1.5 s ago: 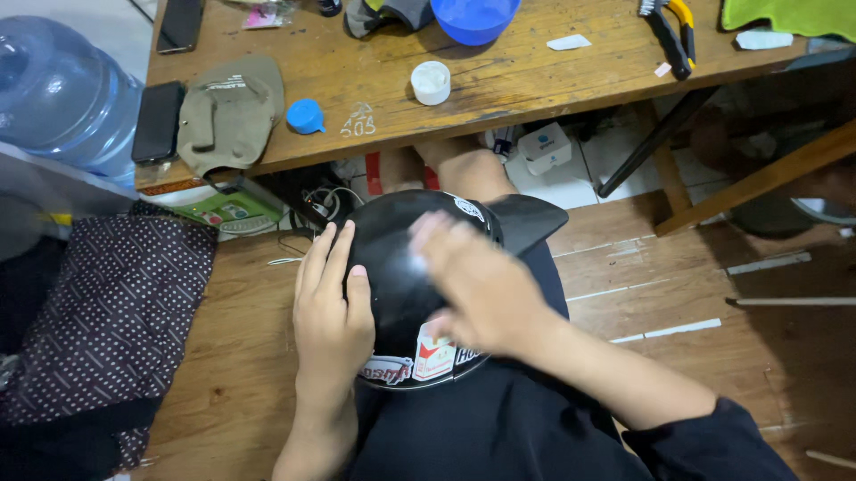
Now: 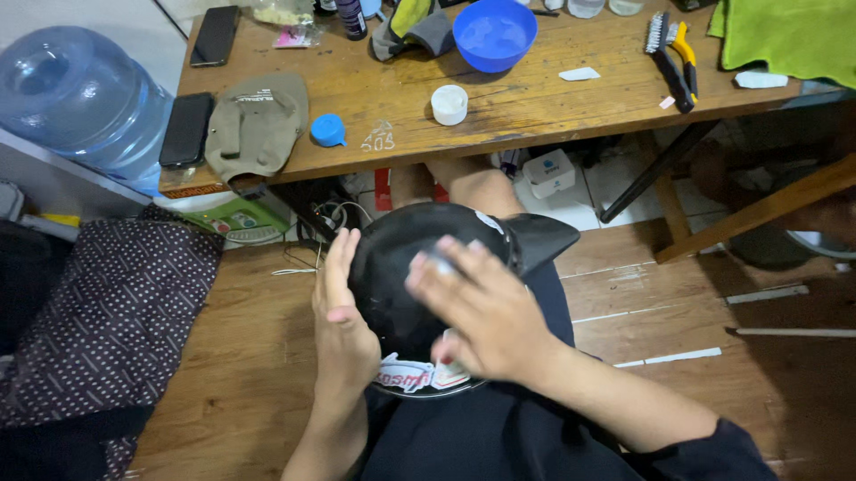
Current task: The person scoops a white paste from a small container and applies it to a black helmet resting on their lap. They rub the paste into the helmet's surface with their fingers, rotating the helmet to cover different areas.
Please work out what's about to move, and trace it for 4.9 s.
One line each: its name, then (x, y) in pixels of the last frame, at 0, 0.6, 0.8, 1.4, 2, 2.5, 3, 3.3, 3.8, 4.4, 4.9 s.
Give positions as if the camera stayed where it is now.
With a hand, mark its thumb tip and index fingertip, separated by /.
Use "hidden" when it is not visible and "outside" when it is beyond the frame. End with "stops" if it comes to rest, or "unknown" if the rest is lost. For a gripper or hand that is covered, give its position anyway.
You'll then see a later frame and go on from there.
black helmet with stickers: (439, 294) (445, 292) (444, 295) (441, 296) (445, 294) (452, 295) (429, 321) (428, 319) (459, 259) (467, 253) (472, 249)
left hand: (334, 318)/(345, 230) (327, 349)/(343, 233) (338, 362)/(349, 237) (352, 340)/(342, 240) (369, 337)/(357, 244) (378, 348)/(371, 248) (333, 276)/(330, 239) (323, 290)/(351, 234) (419, 332)/(388, 264) (433, 321)/(409, 260) (441, 318)/(417, 259)
right hand: (430, 364)/(406, 287) (404, 320)/(394, 268) (454, 263)/(437, 232) (422, 314)/(413, 253) (407, 345)/(422, 273) (413, 341)/(395, 289) (447, 350)/(438, 286) (429, 388)/(436, 295) (498, 304)/(504, 229) (480, 370)/(495, 297) (488, 343)/(491, 284)

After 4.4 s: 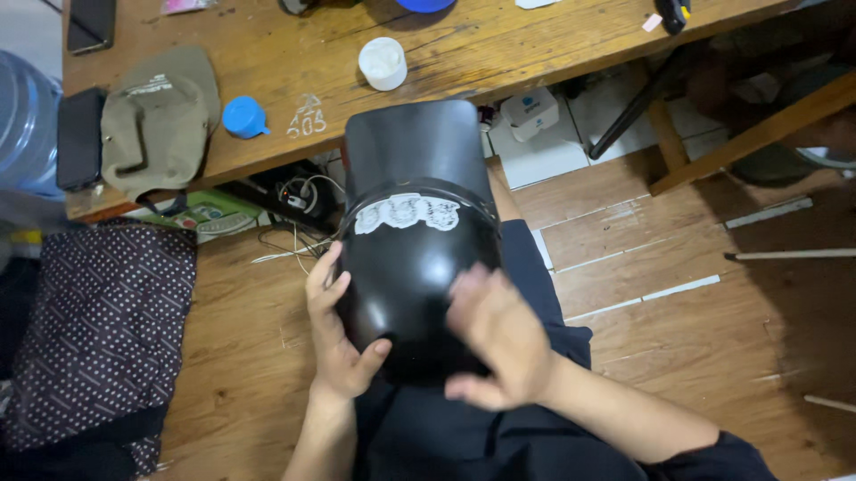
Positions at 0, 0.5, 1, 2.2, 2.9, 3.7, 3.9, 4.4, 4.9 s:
black helmet with stickers: (419, 254) (423, 250) (427, 258) (435, 263) (432, 259) (432, 248) (417, 253) (410, 246) (413, 244)
left hand: (386, 343)/(349, 276) (395, 338)/(359, 274) (399, 333)/(367, 278) (371, 386)/(399, 263) (367, 405)/(376, 274) (335, 383)/(350, 268) (322, 364)/(333, 266) (343, 331)/(328, 246) (335, 325)/(326, 249)
right hand: (451, 378)/(458, 299) (453, 354)/(451, 285) (486, 396)/(458, 299) (472, 383)/(448, 273) (445, 435)/(401, 306) (510, 410)/(470, 355) (534, 334)/(504, 251) (489, 358)/(461, 252) (481, 329)/(470, 227)

